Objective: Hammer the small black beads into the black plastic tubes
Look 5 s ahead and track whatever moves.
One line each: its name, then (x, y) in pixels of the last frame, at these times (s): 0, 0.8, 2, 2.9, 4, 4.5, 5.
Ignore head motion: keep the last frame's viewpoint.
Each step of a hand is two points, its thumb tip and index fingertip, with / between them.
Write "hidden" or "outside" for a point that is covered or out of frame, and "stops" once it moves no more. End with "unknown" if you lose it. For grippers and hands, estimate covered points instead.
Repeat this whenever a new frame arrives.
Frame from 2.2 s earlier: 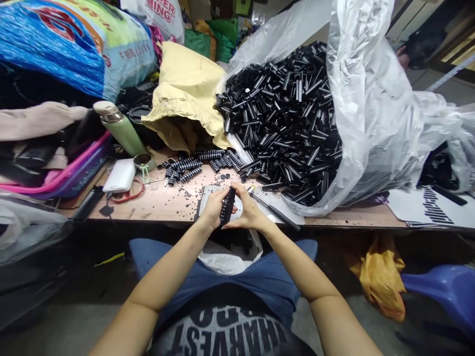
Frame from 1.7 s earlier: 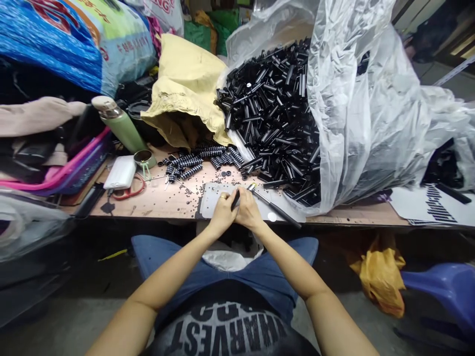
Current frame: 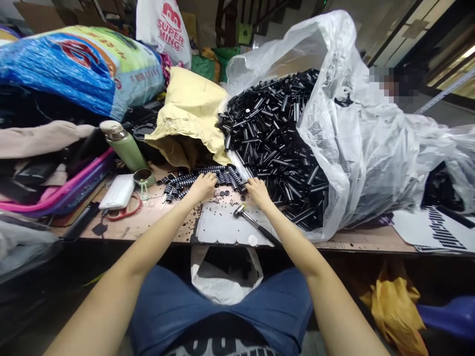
small metal hammer: (258, 226) (258, 226) (258, 226) (264, 223) (256, 222) (274, 223) (274, 223)
black beaded strip: (213, 180) (212, 201) (215, 221) (232, 225) (237, 237) hidden hidden
black plastic tube: hidden (231, 199) (223, 224) (234, 223) (237, 235) hidden hidden
black beaded strip: hidden hidden hidden hidden hidden (201, 189) (232, 202)
left hand: (213, 185)/(218, 185) (217, 203)/(216, 193) (217, 204)/(222, 200) (228, 228)/(236, 221) (237, 227)/(237, 225) (204, 190)/(204, 185) (231, 203)/(236, 201)
right hand: (249, 186)/(245, 189) (227, 206)/(230, 204) (217, 248)/(222, 201) (252, 227)/(257, 216) (261, 232)/(262, 235) (245, 196)/(241, 197) (241, 193)/(239, 194)

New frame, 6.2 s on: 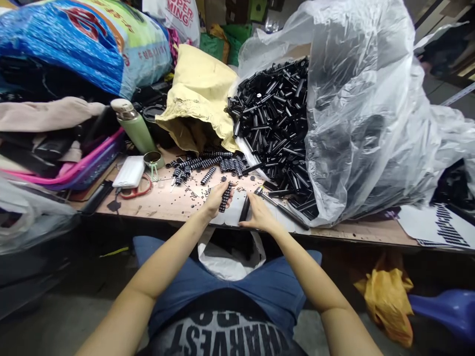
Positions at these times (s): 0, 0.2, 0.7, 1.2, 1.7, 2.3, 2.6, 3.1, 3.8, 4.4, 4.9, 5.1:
small metal hammer: (282, 208) (282, 208) (282, 208) (282, 208) (271, 207) (249, 207) (260, 207) (255, 217) (255, 217) (255, 217) (255, 217) (262, 214)
black beaded strip: (225, 198) (224, 201) (228, 207) (239, 208) (240, 208) (238, 212) (238, 248) hidden hidden hidden hidden hidden
black plastic tube: (245, 209) (243, 206) (234, 206) (242, 207) (241, 206) (239, 211) (238, 246) hidden hidden hidden hidden hidden
black beaded strip: (208, 176) (208, 176) (208, 176) (208, 176) (208, 176) (208, 176) (211, 178) (218, 181) (217, 191) (222, 204) (225, 205) (234, 206)
black plastic tube: (252, 169) (252, 169) (252, 169) (252, 169) (252, 169) (252, 169) (252, 169) (250, 169) (230, 182) (226, 201) (227, 203) (235, 204)
left hand: (231, 180)/(235, 183) (230, 183)/(235, 182) (235, 187)/(238, 192) (240, 209)/(243, 199) (233, 210)/(243, 205) (244, 216)/(246, 210) (226, 181)/(222, 176) (218, 169)/(222, 172) (220, 177)/(226, 177) (228, 184)/(230, 187) (224, 209)/(226, 198) (229, 210)/(235, 202)
right hand: (240, 223)/(246, 192) (239, 224)/(245, 190) (227, 228)/(236, 185) (236, 219)/(245, 196) (269, 210)/(268, 214) (248, 213)/(249, 215) (261, 203)/(264, 205) (240, 167)/(256, 166) (224, 196)/(234, 163) (221, 219)/(225, 181) (227, 218)/(232, 194) (264, 218)/(267, 220)

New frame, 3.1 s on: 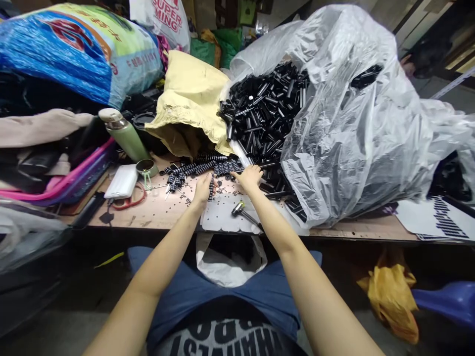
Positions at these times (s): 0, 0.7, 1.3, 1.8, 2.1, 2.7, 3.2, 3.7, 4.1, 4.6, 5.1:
small metal hammer: (253, 221) (253, 221) (253, 221) (253, 221) (258, 218) (225, 229) (252, 209) (263, 210) stops
black beaded strip: (212, 187) (210, 198) (216, 211) (220, 211) (230, 211) (235, 241) (240, 268) hidden hidden hidden hidden
black plastic tube: (245, 173) (223, 189) (219, 209) (222, 209) (231, 209) (236, 240) (240, 266) hidden hidden hidden hidden
black beaded strip: hidden hidden hidden hidden hidden hidden hidden (217, 193) (218, 191) (212, 201) (205, 202)
black plastic tube: hidden hidden hidden hidden hidden hidden hidden (264, 185) (240, 188) (234, 217) (230, 191)
left hand: (212, 174)/(216, 177) (213, 183)/(220, 183) (221, 190)/(224, 193) (220, 215)/(221, 203) (225, 216)/(231, 208) (238, 225)/(240, 210) (216, 177)/(216, 175) (222, 194)/(220, 193) (227, 187)/(226, 190) (216, 187)/(218, 187) (204, 188)/(209, 190)
right hand: (234, 171)/(251, 169) (218, 203)/(227, 168) (216, 226)/(218, 187) (224, 224)/(227, 199) (261, 222)/(264, 224) (232, 227)/(235, 226) (255, 206)/(260, 210) (263, 188)/(262, 191) (242, 181)/(242, 183) (231, 229)/(234, 196) (227, 187)/(226, 182)

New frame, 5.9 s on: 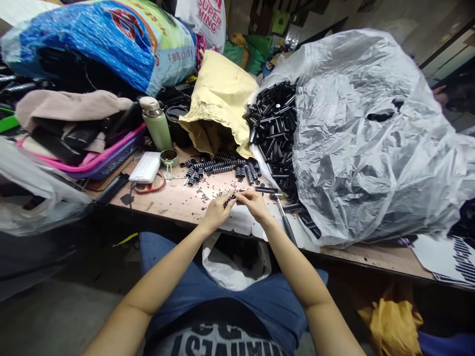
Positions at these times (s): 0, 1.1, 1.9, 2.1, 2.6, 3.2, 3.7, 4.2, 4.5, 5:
small metal hammer: (284, 218) (284, 218) (284, 218) (284, 218) (284, 218) (283, 217) (246, 228) (282, 217) stops
black beaded strip: (229, 199) (227, 197) (233, 209) (237, 213) (239, 215) (244, 212) hidden hidden hidden hidden
black plastic tube: hidden (248, 193) (255, 207) (243, 213) (242, 213) (245, 211) hidden hidden hidden hidden
left hand: (234, 200)/(236, 191) (234, 196)/(233, 190) (238, 195)/(243, 195) (243, 196)/(244, 195) (244, 199)/(246, 203) (238, 214)/(247, 209) (249, 227)/(250, 211) unknown
right hand: (236, 196)/(236, 196) (256, 196)/(251, 195) (241, 222)/(259, 185) (235, 235)/(245, 193) (234, 232)/(244, 197) (283, 223)/(282, 224) (252, 235)/(250, 239) (282, 222)/(286, 226) (275, 196)/(272, 195) (264, 193)/(263, 192)

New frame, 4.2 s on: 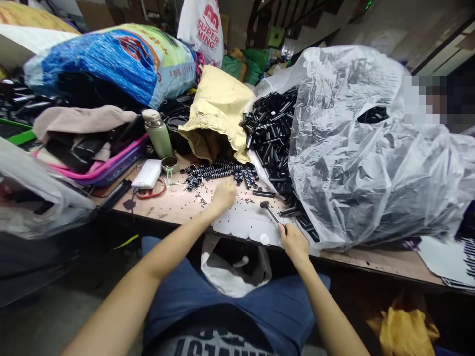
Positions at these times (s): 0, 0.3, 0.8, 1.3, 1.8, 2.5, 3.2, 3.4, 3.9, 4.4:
black beaded strip: hidden hidden (225, 202) (222, 195) (215, 205) (231, 210) (242, 197) (243, 203) (229, 204) (238, 211)
black plastic tube: (263, 194) (263, 194) (260, 196) (232, 191) (229, 200) (259, 225) (263, 187) (259, 33) (241, 196) (265, 220)
right hand: (279, 225)/(283, 230) (271, 200)/(269, 199) (260, 197)/(260, 196) (237, 190)/(235, 188) (225, 217)/(235, 178) (257, 231)/(267, 209) (257, 204)/(275, 171) (253, 145)/(286, 46) (239, 222)/(255, 180) (243, 240)/(262, 195)

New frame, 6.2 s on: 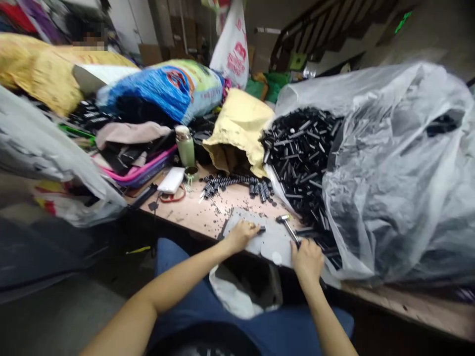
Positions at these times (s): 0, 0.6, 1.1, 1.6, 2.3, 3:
small metal hammer: (293, 235) (285, 237) (257, 240) (285, 238) (296, 250) (296, 250)
black beaded strip: (258, 230) (256, 231) (243, 231) hidden hidden hidden
black plastic tube: (259, 228) (258, 229) (244, 229) hidden hidden hidden
black beaded strip: hidden hidden hidden hidden (241, 220) (246, 207)
black plastic tube: hidden hidden hidden hidden (284, 194) (251, 223)
left hand: (255, 233)/(261, 229) (261, 241)/(262, 227) (262, 244)/(265, 226) (239, 188)/(240, 189) (242, 218)/(240, 218) (258, 211)/(250, 212)
right hand: (293, 240)/(296, 243) (285, 248)/(281, 256) (259, 248)/(259, 255) (286, 239)/(289, 240) (281, 195)/(279, 194) (244, 234)/(253, 203)

